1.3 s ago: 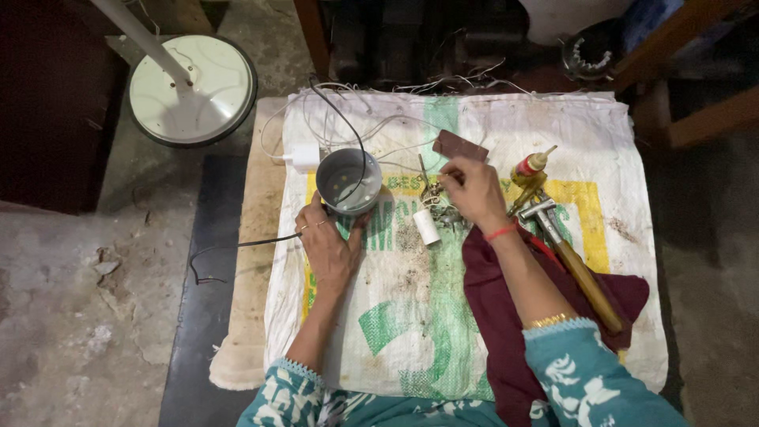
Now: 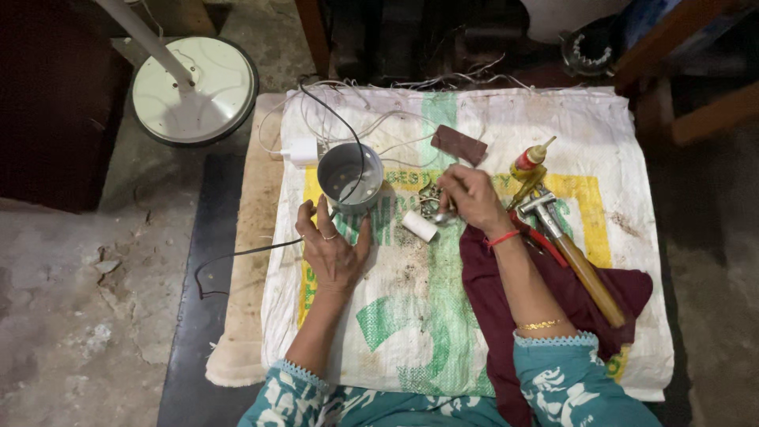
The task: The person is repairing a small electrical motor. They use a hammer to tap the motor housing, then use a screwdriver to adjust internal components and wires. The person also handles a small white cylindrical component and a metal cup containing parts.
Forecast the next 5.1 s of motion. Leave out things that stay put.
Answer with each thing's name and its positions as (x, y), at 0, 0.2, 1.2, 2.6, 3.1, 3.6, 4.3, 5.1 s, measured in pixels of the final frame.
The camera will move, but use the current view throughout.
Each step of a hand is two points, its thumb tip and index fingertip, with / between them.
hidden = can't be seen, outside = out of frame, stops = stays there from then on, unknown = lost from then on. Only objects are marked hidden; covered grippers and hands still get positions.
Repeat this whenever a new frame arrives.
grey metal motor housing cup with black wire: (350, 177) (350, 177) (350, 177) (350, 177) (350, 177) (350, 177) (350, 177) (373, 201)
thin metal rod: (474, 148) (486, 144) (426, 175) (435, 184) (432, 177) (437, 181) (469, 178) (503, 201)
left hand: (363, 221)/(320, 197) (382, 230)/(348, 208) (414, 223)/(406, 203) (406, 222)/(404, 207) (424, 216)/(411, 208) (417, 215)/(403, 198) (413, 218)/(403, 200) (370, 230)/(366, 226)
right hand: (448, 175)/(443, 185) (477, 154)/(464, 166) (433, 183)/(439, 181) (458, 198)/(452, 189) (461, 207)/(447, 193) (454, 193)/(458, 190) (475, 192)/(471, 196) (498, 222)/(491, 226)

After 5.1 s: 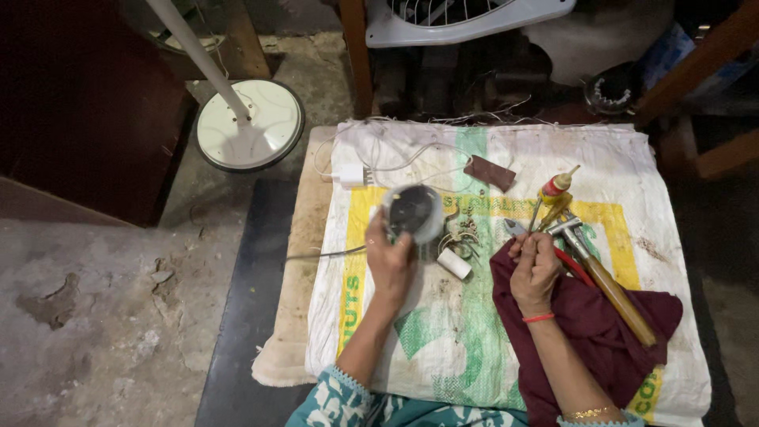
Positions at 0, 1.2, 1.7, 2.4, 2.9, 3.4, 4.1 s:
grey metal motor housing cup with black wire: (414, 213) (397, 184) stops
thin metal rod: (534, 217) hidden (619, 225) (504, 267) (498, 278) hidden hidden
maroon cloth: (575, 326) (575, 326) (568, 338) (537, 369) (531, 365) (459, 325) (455, 327)
left hand: (410, 239)/(406, 235) (408, 217)/(383, 192) (525, 324)/(530, 312) (506, 376)/(509, 348) (484, 369)/(504, 347) (405, 286)/(418, 273) (438, 245)/(435, 238)
right hand: (529, 237)/(522, 241) (597, 248)/(581, 254) (618, 247)/(601, 252) (525, 273)/(526, 272) (521, 289)/(522, 286) (516, 267)/(521, 275) (497, 278)/(505, 276)

